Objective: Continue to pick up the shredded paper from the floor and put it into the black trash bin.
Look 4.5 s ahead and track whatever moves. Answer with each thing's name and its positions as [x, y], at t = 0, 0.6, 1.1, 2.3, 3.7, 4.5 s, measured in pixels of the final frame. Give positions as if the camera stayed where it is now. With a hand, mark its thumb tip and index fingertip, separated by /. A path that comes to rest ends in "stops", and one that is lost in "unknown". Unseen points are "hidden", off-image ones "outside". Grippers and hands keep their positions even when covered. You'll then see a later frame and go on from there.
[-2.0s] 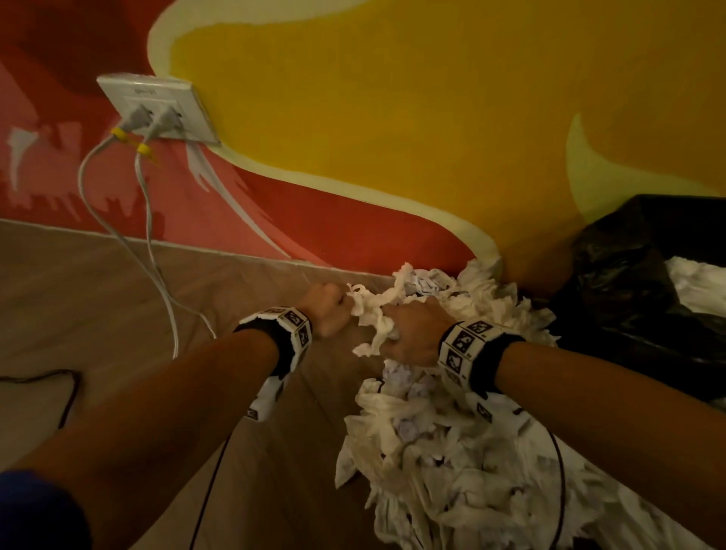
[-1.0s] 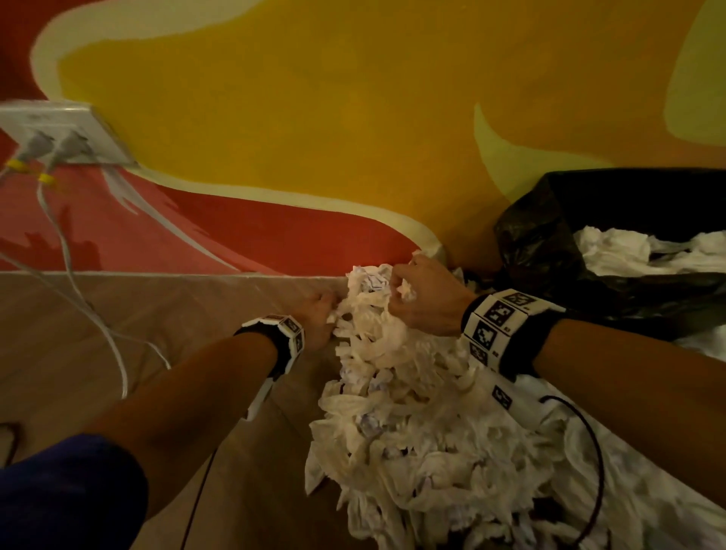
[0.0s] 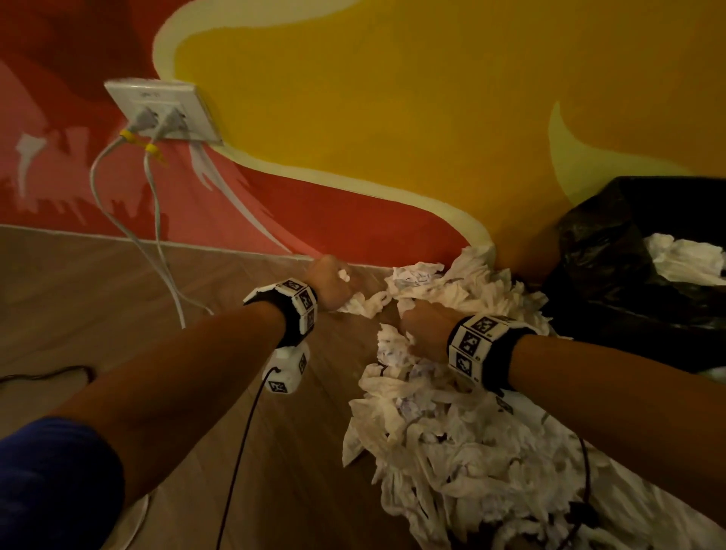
small wad of white shredded paper: [355, 297] [366, 303] [400, 262] [594, 183] [716, 256] hidden
small wad of white shredded paper: [405, 306] [468, 275] [513, 274] outside outside hidden
left hand: [352, 284]/[352, 296] [390, 332]/[391, 304] [399, 264]/[420, 272] [614, 189]/[625, 179] [701, 263]/[717, 230] outside/[697, 271]
right hand: [404, 334]/[398, 325] [442, 300]/[459, 286] [518, 288]/[483, 277] outside outside outside

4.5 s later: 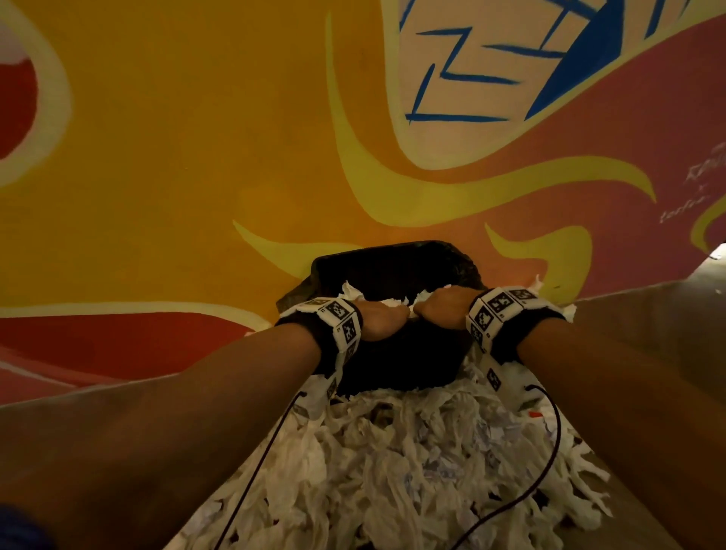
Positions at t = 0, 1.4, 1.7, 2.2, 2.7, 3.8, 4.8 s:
crumpled white paper scraps: hidden hidden hidden [184, 377] [179, 379] [192, 336] [287, 241]
crumpled white paper scraps: hidden hidden hidden hidden [227, 360] [257, 332] [399, 258]
left hand: [399, 304]/[383, 312] [190, 370]/[205, 355] [211, 392]/[224, 374] [196, 370]/[195, 387] [176, 389]/[183, 381] [199, 349]/[210, 338] [297, 230]/[309, 235]
right hand: [421, 303]/[429, 316] [245, 374]/[251, 356] [245, 368]/[243, 343] [246, 371]/[247, 364] [237, 363]/[225, 366] [260, 348]/[235, 339] [390, 254]/[401, 263]

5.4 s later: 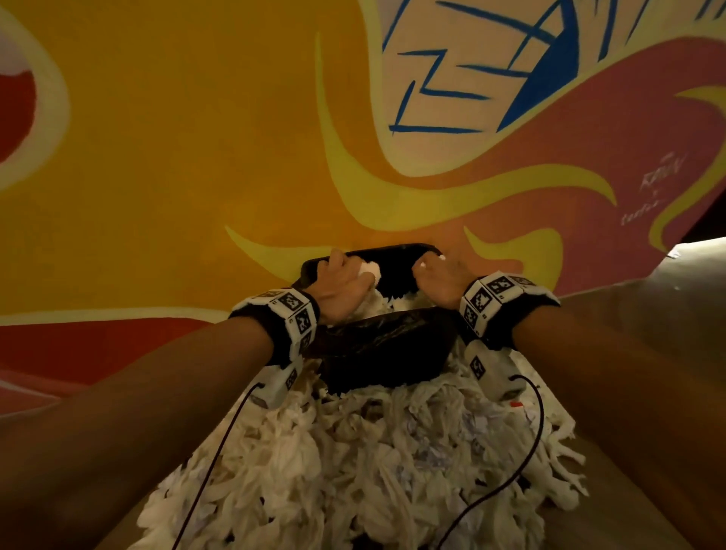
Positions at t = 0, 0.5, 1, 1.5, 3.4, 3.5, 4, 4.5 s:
crumpled white paper scraps: [369, 276] [374, 298] hidden hidden hidden hidden hidden hidden
crumpled white paper scraps: [429, 262] [410, 297] hidden hidden hidden hidden hidden hidden
small bunch of white paper strips: hidden hidden hidden hidden hidden hidden [199, 362] [174, 345]
large crumpled white paper bunch: hidden hidden hidden hidden hidden hidden [242, 343] [200, 328]
left hand: [364, 276]/[358, 286] [359, 308]/[365, 307] [385, 295]/[370, 315] [405, 300]/[400, 328] [230, 391]/[240, 379] [221, 401]/[230, 377] [201, 370]/[206, 366] [200, 343]/[181, 369]
right hand: [425, 270]/[422, 269] [407, 307]/[422, 308] [405, 297]/[410, 307] [400, 294]/[415, 309] [260, 382]/[271, 370] [257, 385]/[266, 371] [244, 354]/[246, 351] [210, 332]/[219, 327]

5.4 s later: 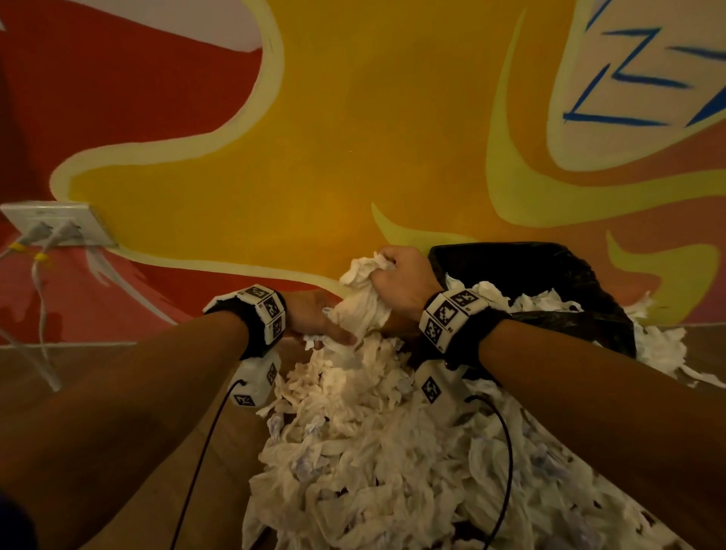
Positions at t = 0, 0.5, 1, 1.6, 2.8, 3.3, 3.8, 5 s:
small bunch of white paper strips: [324, 323] [318, 318] [358, 250] [440, 239] [499, 286] hidden hidden hidden
large crumpled white paper bunch: [362, 297] [403, 273] [463, 244] [576, 227] [534, 301] hidden hidden hidden
left hand: [360, 338]/[345, 314] [342, 333]/[328, 336] [356, 226]/[342, 270] [443, 245]/[433, 251] [490, 292]/[486, 291] [524, 297]/[506, 317] unknown
right hand: [376, 272]/[381, 278] [436, 227]/[437, 232] [469, 238]/[461, 221] [567, 216]/[564, 220] [556, 290]/[545, 293] [541, 294]/[537, 300] [527, 291]/[536, 313] [370, 368]/[372, 360]

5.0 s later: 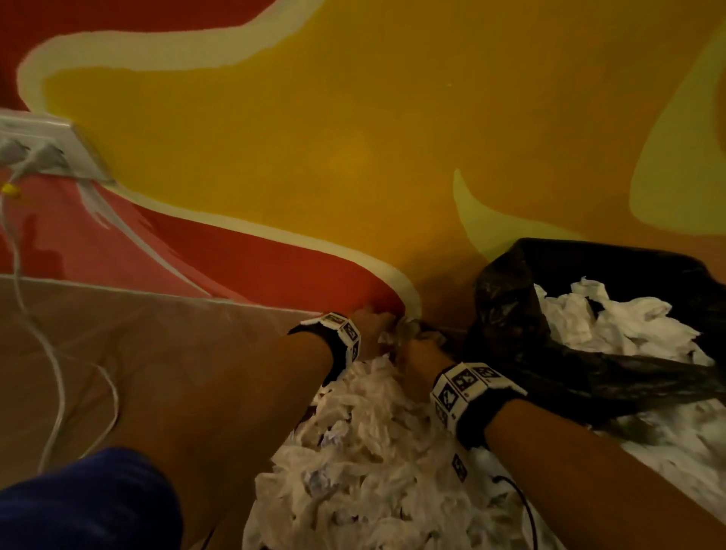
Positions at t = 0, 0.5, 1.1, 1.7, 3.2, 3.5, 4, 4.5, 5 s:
white paper wad with dangling strip: hidden [361, 309] [342, 316] [360, 297] [400, 224] [456, 223] [531, 198] [505, 235] [520, 236]
long bunch of white paper strips: hidden hidden hidden [397, 307] [568, 289] [577, 319] [566, 347] [585, 337] [567, 326]
left hand: [388, 345]/[391, 324] [374, 313]/[366, 326] [341, 329]/[354, 311] [373, 315]/[364, 310] [455, 175]/[437, 158] [511, 165]/[492, 157] [587, 113]/[540, 155] [579, 158]/[526, 169] [568, 184]/[539, 180]
right hand: [406, 369]/[408, 357] [401, 342]/[411, 330] [390, 354]/[389, 353] [405, 306]/[405, 310] [591, 196]/[595, 283] [571, 254]/[600, 276] [495, 285]/[514, 274] [541, 230]/[532, 264] [534, 231]/[535, 238]

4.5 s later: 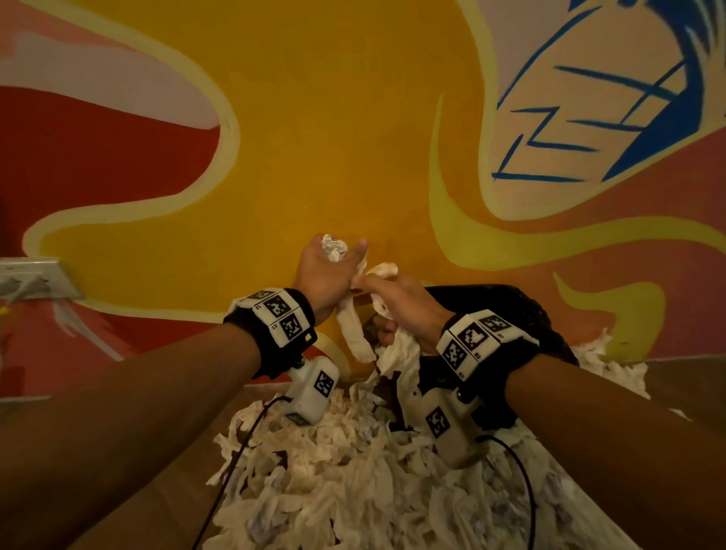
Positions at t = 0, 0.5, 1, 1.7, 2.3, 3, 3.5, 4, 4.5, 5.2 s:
white paper wad with dangling strip: [344, 286] [349, 285] [361, 286] [413, 297] [421, 281] [465, 323] hidden hidden hidden hidden
long bunch of white paper strips: [398, 338] [395, 336] [410, 316] [441, 292] [465, 305] [490, 330] [484, 337] [484, 337] hidden hidden
left hand: [367, 239]/[347, 248] [369, 253]/[345, 253] [378, 282]/[345, 277] [438, 311]/[424, 303] [446, 281]/[436, 281] [464, 331]/[454, 329] [440, 343]/[445, 347] [453, 336]/[441, 333] [479, 325]/[453, 334] [323, 327]/[309, 353]
right hand: [347, 279]/[357, 299] [356, 281]/[360, 285] [386, 261]/[383, 261] [459, 238]/[444, 237] [452, 295]/[475, 312] [503, 323]/[512, 338] [498, 353]/[508, 344] [488, 346]/[496, 354] [487, 337]/[491, 356] [330, 319]/[344, 331]

